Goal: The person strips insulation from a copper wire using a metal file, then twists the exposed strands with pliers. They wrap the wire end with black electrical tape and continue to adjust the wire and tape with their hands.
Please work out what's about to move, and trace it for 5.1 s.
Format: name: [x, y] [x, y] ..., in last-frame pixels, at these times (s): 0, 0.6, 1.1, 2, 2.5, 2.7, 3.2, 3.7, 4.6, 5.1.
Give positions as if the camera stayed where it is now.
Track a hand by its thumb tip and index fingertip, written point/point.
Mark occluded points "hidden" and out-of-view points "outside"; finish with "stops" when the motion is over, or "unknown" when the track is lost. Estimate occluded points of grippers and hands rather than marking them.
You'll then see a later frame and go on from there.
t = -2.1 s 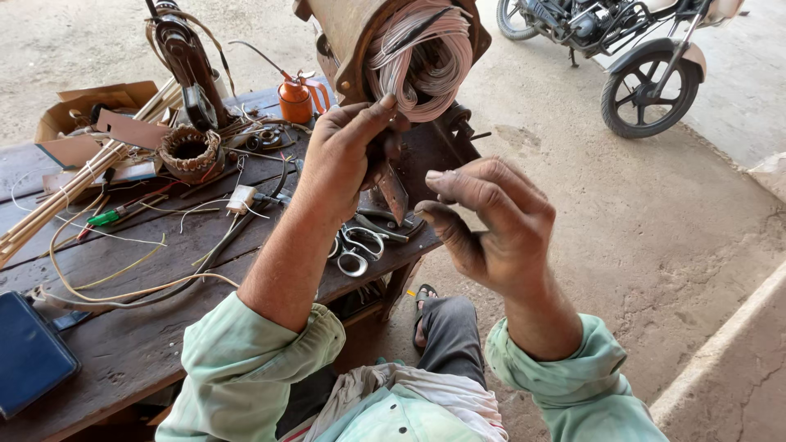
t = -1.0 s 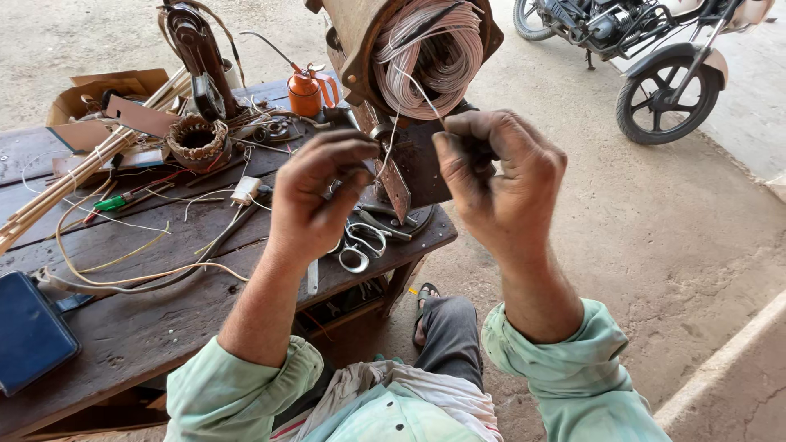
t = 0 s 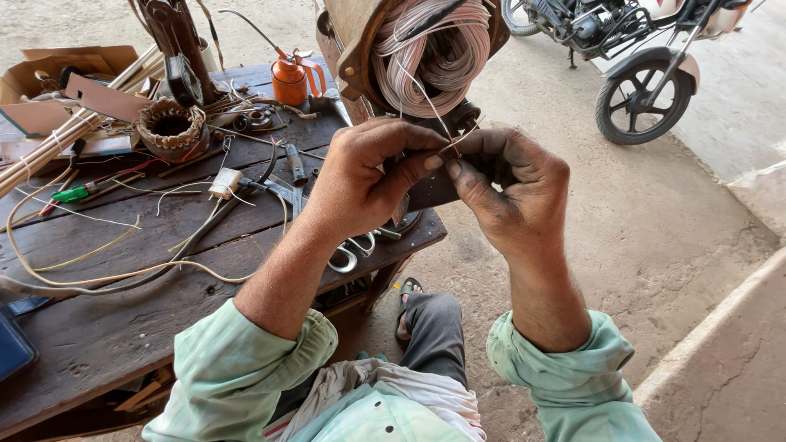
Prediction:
thin white lead wire with bare copper end: [454, 141] [453, 131] [452, 134] [443, 134] [441, 137] [448, 140] [438, 136] [439, 133] [438, 135] [451, 147]
left hand: [436, 162]/[437, 146] [437, 142]/[444, 133] [438, 139]/[443, 139] [437, 141]/[443, 135] [433, 143]/[436, 136] [434, 142]/[437, 137] [428, 147]/[434, 139] [428, 143]/[432, 138] [429, 147]/[433, 141] [439, 140]/[446, 127]
right hand: [457, 166]/[461, 147] [453, 171]/[460, 155] [433, 166]/[458, 144] [453, 144]/[461, 132] [463, 131]/[460, 134] [474, 144]/[478, 132] [450, 138]/[449, 133] [449, 149]/[455, 138] [458, 143]/[458, 151] [384, 269]/[393, 267]

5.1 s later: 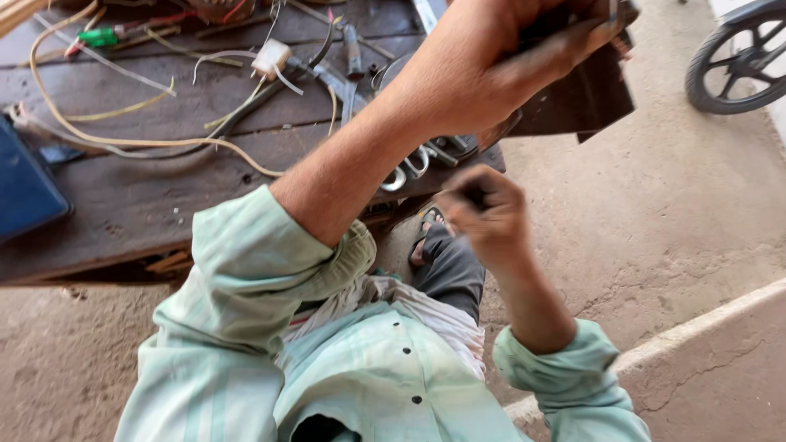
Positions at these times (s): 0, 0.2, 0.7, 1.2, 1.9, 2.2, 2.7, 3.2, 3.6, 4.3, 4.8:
dark-handled pliers: [445, 149] [445, 149] [435, 149] [466, 171] [608, 147] [601, 145] [581, 146] [605, 124] [576, 148] [585, 146] [623, 127]
white lead wire with bare copper end: [613, 12] [622, 45] [602, 42] [565, 44] [535, 46] [537, 47] [542, 52] stops
thin white lead wire with bare copper end: [618, 48] [630, 52] [613, 53] [579, 60] [538, 70] [540, 69] [545, 68] stops
left hand: [590, 37]/[599, 22] [580, 53]/[593, 28] [572, 49]/[577, 38] [552, 54]/[568, 45] [532, 54]/[523, 65] [534, 57]/[524, 67] [537, 59]/[528, 67] [534, 63]/[525, 70] [536, 63]/[526, 67] [533, 64]/[530, 63] [531, 62]/[535, 64]
right hand: [442, 196]/[451, 195] [414, 181]/[420, 153] [428, 159]/[426, 122] [465, 200]/[474, 193] [559, 201]/[566, 171] [555, 194]/[569, 174] [575, 212]/[552, 182] [582, 174]/[637, 157] [547, 234]/[569, 159] [607, 208]/[583, 174] [590, 173]/[651, 164]

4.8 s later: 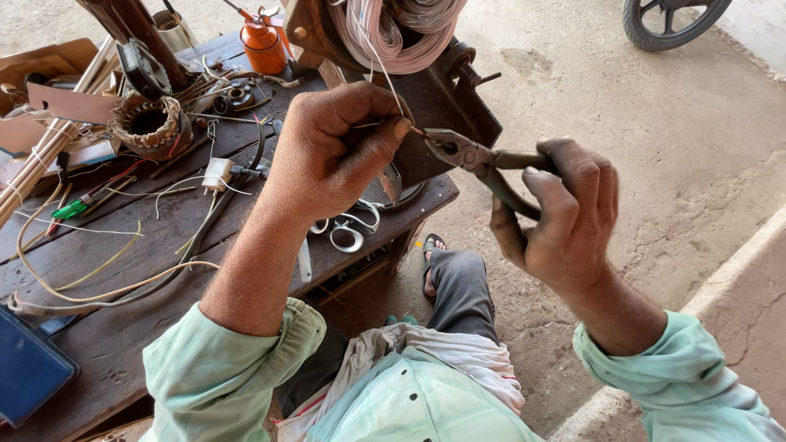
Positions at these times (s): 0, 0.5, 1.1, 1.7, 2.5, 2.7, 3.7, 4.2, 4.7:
dark-handled pliers: [484, 163] [474, 183] [485, 170] [487, 163] [492, 199] [495, 199] [462, 136] [452, 136] [449, 141]
white lead wire with bare copper end: [404, 118] [402, 118] [403, 118] [407, 116] [411, 116] [409, 115] [402, 98] [388, 97] [388, 97]
thin white lead wire with bare copper end: [413, 126] [411, 127] [411, 125] [415, 122] [398, 122] [395, 120] [407, 100] [393, 99] [392, 98]
left hand: [396, 129]/[401, 128] [396, 127]/[398, 127] [400, 128]/[400, 125] [401, 126]/[401, 123] [401, 135]/[409, 121] [405, 136]/[413, 121] [408, 127]/[420, 107] stops
right hand: [499, 193]/[537, 175] [496, 247]/[496, 179] [500, 214]/[528, 162] [492, 189]/[540, 165] [513, 243]/[488, 222] [478, 239]/[477, 218] [438, 173]/[478, 124] [424, 164]/[462, 126] [423, 171]/[461, 127]

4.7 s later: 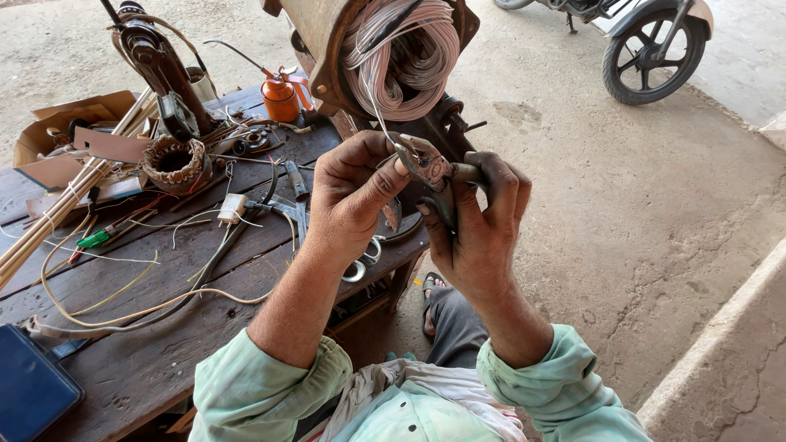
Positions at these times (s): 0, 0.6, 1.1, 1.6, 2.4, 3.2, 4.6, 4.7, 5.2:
dark-handled pliers: [441, 176] [429, 176] [427, 181] [438, 183] [459, 205] [481, 206] [421, 265] [416, 253] [382, 227]
white lead wire with bare copper end: [389, 139] [384, 136] [385, 138] [388, 139] [408, 147] stops
thin white lead wire with bare copper end: [393, 140] [387, 134] [387, 136] [389, 139] [411, 149] [407, 156] [401, 155] [400, 154] [390, 157]
left hand: [405, 168]/[415, 151] [398, 163]/[408, 148] [397, 165]/[406, 154] [399, 164]/[407, 152] [397, 162]/[409, 146] [397, 163]/[404, 152] [405, 170]/[405, 154] [404, 170]/[400, 149] [381, 177]/[369, 150]
right hand: [419, 201]/[451, 164] [405, 213]/[439, 170] [407, 214]/[434, 192] [416, 208]/[447, 194] [478, 242]/[454, 227] [483, 246]/[488, 220] [434, 285]/[450, 279] [415, 267]/[425, 254] [388, 265]/[387, 255]

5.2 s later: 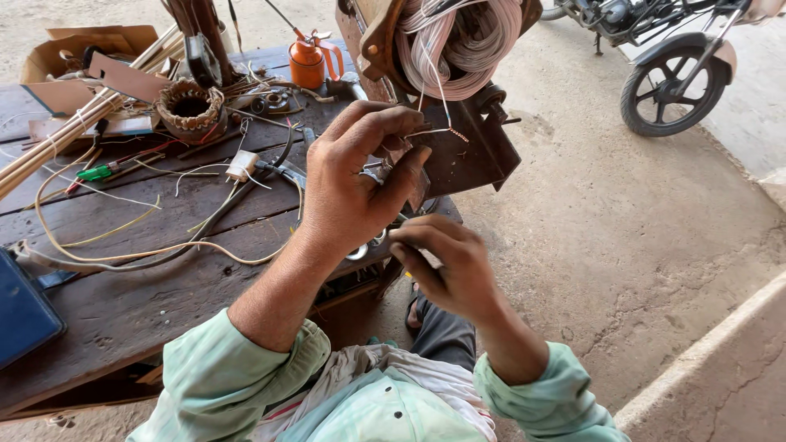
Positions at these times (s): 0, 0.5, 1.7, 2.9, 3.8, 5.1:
white lead wire with bare copper end: [450, 126] [437, 125] [460, 132] [466, 125] [452, 143] [452, 143]
thin white lead wire with bare copper end: [430, 131] [422, 131] hidden [456, 144] [450, 144] [450, 144]
left hand: [418, 150]/[413, 120] [404, 140]/[403, 100] [446, 135]/[468, 98] [419, 150]/[452, 124] unknown
right hand: [401, 244]/[401, 234] [404, 183]/[416, 118] [448, 153]/[460, 138] [456, 155]/[462, 147] [489, 182]/[515, 159] [391, 267]/[382, 249]

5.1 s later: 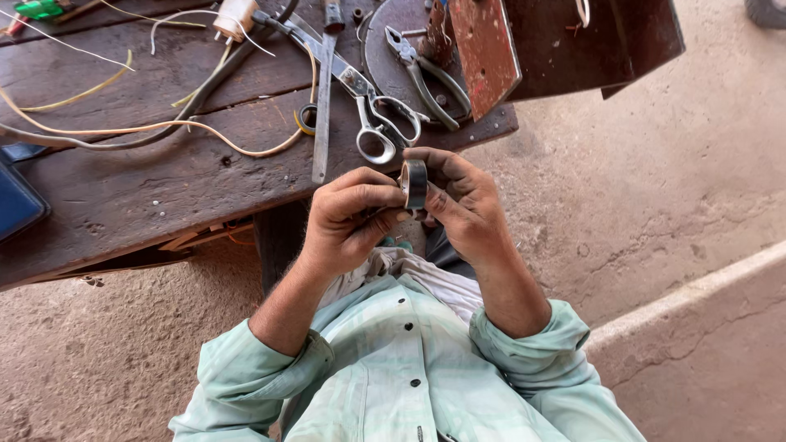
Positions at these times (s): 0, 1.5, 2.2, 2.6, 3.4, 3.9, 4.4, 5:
roll of black electrical tape: [414, 185] [413, 232] [415, 216] [419, 218] [422, 228] stops
left hand: [407, 215]/[404, 200] [394, 248]/[397, 237] [397, 228]/[395, 207] [402, 234]/[397, 213] [408, 235]/[407, 219] [415, 241]/[412, 224] [418, 233]/[418, 214] [407, 228]/[403, 221]
right hand: [423, 186]/[414, 160] [424, 241]/[412, 216] [403, 246]/[417, 227] [409, 245]/[417, 229] [405, 255]/[424, 243] [414, 253]/[427, 243] [420, 246]/[436, 235] [414, 253]/[430, 239]

